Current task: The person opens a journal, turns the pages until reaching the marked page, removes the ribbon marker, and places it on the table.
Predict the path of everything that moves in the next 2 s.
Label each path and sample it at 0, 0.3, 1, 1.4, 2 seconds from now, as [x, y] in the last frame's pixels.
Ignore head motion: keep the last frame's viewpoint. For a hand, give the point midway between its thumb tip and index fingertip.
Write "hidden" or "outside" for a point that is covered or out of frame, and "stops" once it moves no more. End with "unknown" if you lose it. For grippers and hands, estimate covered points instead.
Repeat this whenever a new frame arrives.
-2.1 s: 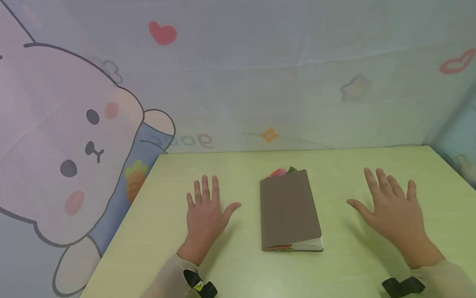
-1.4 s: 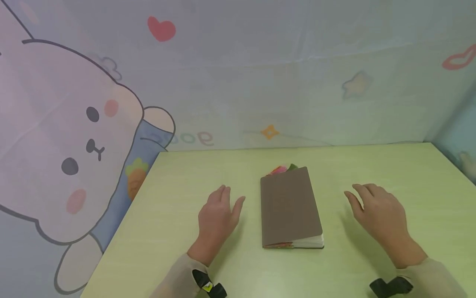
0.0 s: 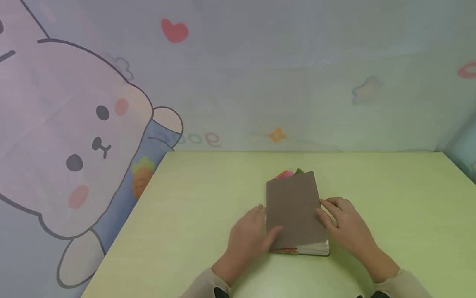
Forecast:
brown journal: [296, 213] [294, 215] [290, 221] [290, 220] [294, 212]
left hand: [269, 214] [275, 223] [275, 232] [271, 227] [258, 213]
right hand: [312, 203] [309, 204] [302, 206] [304, 207] [308, 206]

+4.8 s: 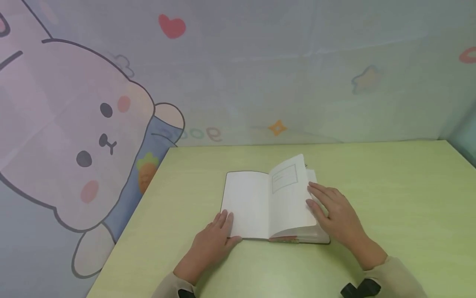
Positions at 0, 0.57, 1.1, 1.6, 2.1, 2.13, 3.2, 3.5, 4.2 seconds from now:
left hand: [234, 221] [234, 221] [231, 222] [228, 227] [223, 234] [223, 235] [218, 216] [229, 212] [236, 215]
right hand: [303, 193] [288, 188] [272, 184] [257, 183] [251, 206] [251, 207] [249, 219] stops

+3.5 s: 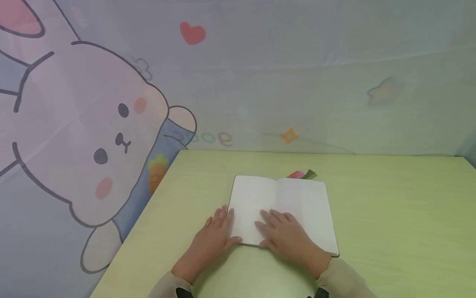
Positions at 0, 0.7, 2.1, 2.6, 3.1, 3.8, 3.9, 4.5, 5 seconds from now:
right hand: [256, 228] [256, 227] [291, 217] [311, 205] [311, 203] [295, 197] [289, 199] [257, 215] [248, 230]

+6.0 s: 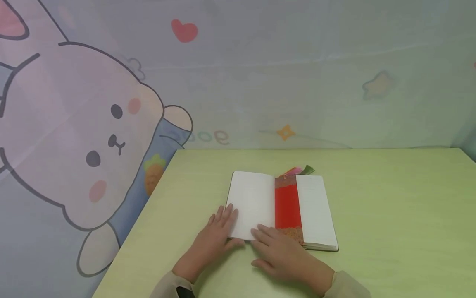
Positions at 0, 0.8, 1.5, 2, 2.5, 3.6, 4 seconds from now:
red bookmark with orange tassel: [288, 209] [288, 209] [288, 209] [288, 209] [289, 208] [285, 198] hidden
right hand: [249, 246] [256, 232] [283, 210] [298, 195] [297, 196] [287, 190] unknown

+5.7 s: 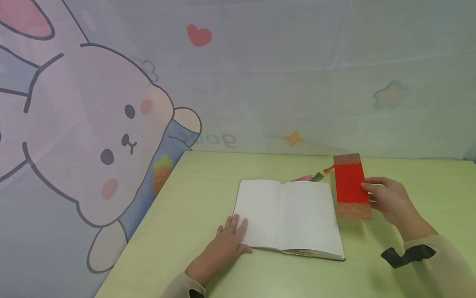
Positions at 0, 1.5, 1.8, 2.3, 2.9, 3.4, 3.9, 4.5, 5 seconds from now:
red bookmark with orange tassel: [352, 187] [364, 219] stops
right hand: [352, 180] [362, 210] [364, 211] [367, 214] [336, 219] [326, 219] [322, 220] [323, 214] [319, 212]

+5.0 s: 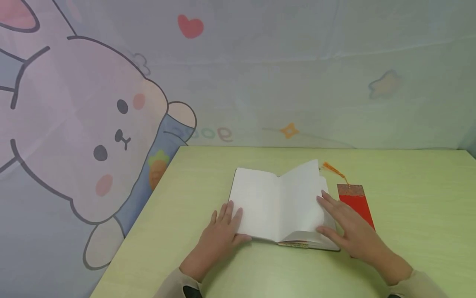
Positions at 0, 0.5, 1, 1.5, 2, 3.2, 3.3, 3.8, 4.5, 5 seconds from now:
left hand: [244, 218] [248, 213] [271, 210] [279, 204] [261, 204] unknown
right hand: [312, 210] [306, 206] [296, 203] [295, 202] [306, 205] [320, 230] [320, 230] [324, 227] [309, 219] [297, 214]

